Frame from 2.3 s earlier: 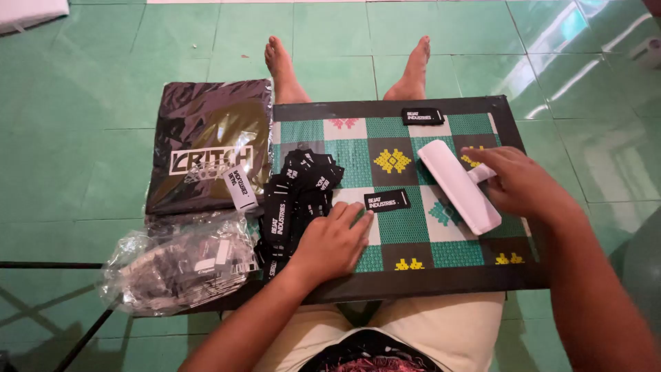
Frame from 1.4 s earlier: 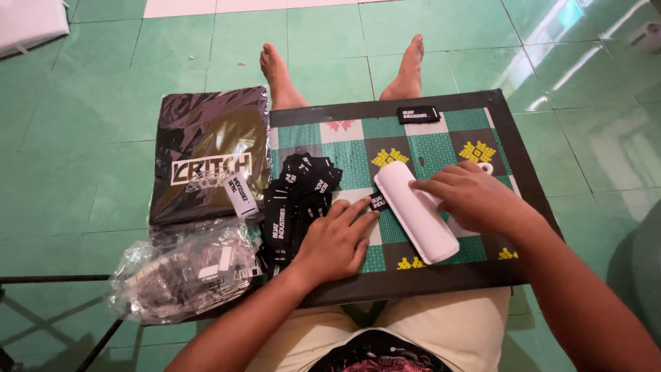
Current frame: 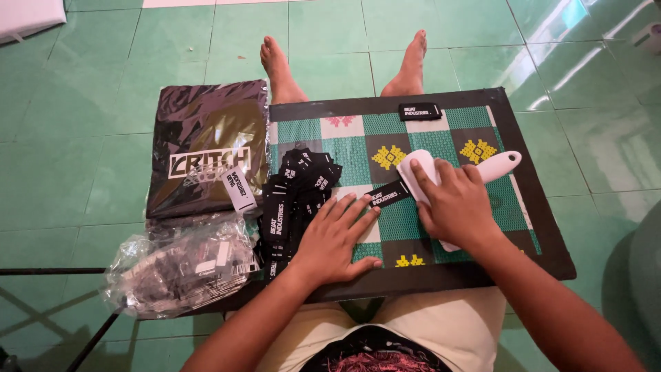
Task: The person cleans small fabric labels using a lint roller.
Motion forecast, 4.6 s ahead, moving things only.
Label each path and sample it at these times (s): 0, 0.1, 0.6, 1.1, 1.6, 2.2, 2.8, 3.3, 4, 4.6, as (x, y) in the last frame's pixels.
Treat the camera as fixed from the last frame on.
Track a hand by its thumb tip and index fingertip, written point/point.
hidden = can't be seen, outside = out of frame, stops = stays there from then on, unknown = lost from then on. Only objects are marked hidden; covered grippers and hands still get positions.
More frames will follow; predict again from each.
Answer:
white lint roller: (438, 198) (442, 196) (411, 210) (419, 206) (435, 199) (420, 209) (449, 195) (418, 207) (451, 194) (427, 201)
right hand: (419, 203)/(413, 165) (426, 200)/(420, 161) (395, 216)/(384, 176) (402, 212)/(389, 174) (417, 204)/(408, 165) (403, 214)/(388, 178) (428, 197)/(422, 159) (401, 211)/(389, 174) (431, 193)/(426, 153) (417, 191)/(404, 152)

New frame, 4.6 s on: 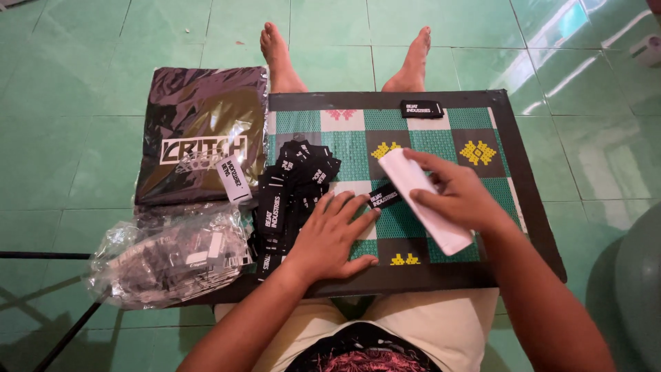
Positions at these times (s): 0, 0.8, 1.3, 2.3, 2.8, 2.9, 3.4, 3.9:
white lint roller: (428, 200) (415, 203) (434, 193) (415, 204) (432, 194) (437, 191) (412, 207) (438, 194)
right hand: (418, 190)/(406, 150) (398, 206)/(383, 175) (418, 196)/(405, 163) (402, 205)/(381, 178) (417, 195)/(398, 165) (422, 192)/(403, 162) (398, 213)/(378, 184) (419, 195)/(404, 165)

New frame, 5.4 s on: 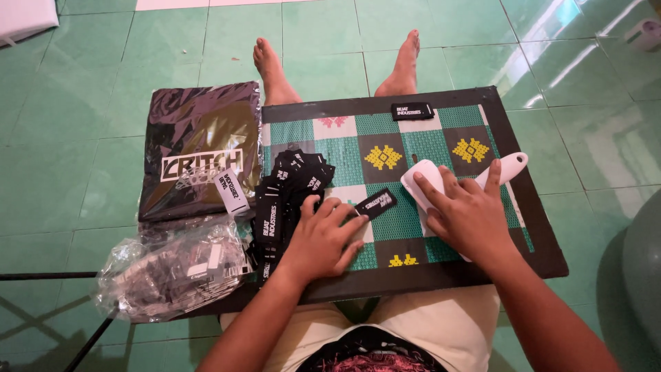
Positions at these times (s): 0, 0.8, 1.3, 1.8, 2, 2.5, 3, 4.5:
white lint roller: (447, 208) (398, 213) (407, 203) (436, 185) (420, 200) (414, 199) (433, 189) (432, 188)
left hand: (362, 244)/(363, 221) (367, 268)/(365, 224) stops
right hand: (429, 209)/(416, 177) (383, 218)/(360, 195) (393, 208)/(370, 186) (419, 185)/(402, 157) (405, 204)/(386, 174) (398, 205)/(379, 177) (414, 190)/(398, 162) (413, 191)/(399, 160)

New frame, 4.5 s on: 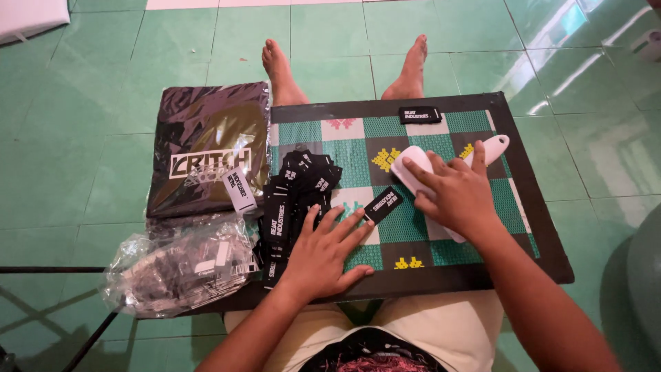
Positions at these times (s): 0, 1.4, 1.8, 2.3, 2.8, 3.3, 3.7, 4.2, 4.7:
white lint roller: (438, 191) (424, 199) (425, 200) (408, 212) (423, 197) (435, 194) (422, 210) (416, 206) (424, 201)
right hand: (419, 194)/(406, 163) (406, 204)/(384, 181) (409, 203)/(393, 176) (390, 218)/(367, 192) (405, 201)/(384, 178) (414, 195)/(400, 167) (403, 210)/(386, 182) (397, 209)/(378, 185) (403, 201)/(385, 176)

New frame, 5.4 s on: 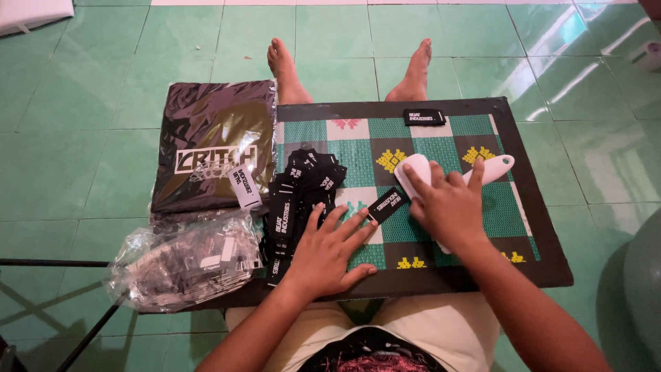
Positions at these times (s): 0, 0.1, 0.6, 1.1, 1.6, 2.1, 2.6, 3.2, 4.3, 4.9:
white lint roller: (436, 200) (444, 200) (408, 210) (425, 194) (454, 193) (457, 193) (457, 193) (453, 194) (407, 209) (418, 200)
left hand: (378, 271)/(376, 224) (377, 272)/(375, 225) (377, 272)/(374, 226) (377, 272)/(375, 225) (378, 272)/(374, 224) (359, 240)/(363, 209) (356, 244)/(363, 220) (369, 256)/(371, 228) (370, 273)/(374, 228) (371, 273)/(374, 226)
right hand: (416, 198)/(404, 169) (425, 194)/(417, 163) (390, 217)/(372, 189) (406, 200)/(387, 175) (438, 190)/(426, 156) (375, 248)/(375, 220) (393, 240)/(400, 220) (437, 187)/(439, 158) (383, 211)/(383, 186) (396, 200)/(398, 175)

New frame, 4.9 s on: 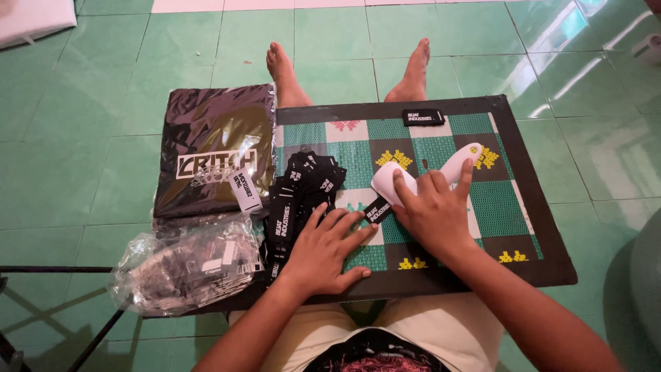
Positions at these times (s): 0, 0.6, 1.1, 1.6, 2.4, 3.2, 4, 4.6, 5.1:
white lint roller: (418, 200) (438, 190) (414, 208) (417, 204) (435, 191) (427, 197) (457, 186) stops
right hand: (397, 201)/(398, 175) (414, 184)/(420, 159) (392, 209)/(393, 179) (400, 207)/(397, 179) (419, 188)/(421, 161) (407, 197)/(406, 169) (440, 176)/(452, 150) (394, 201)/(406, 190) (400, 198)/(405, 195)

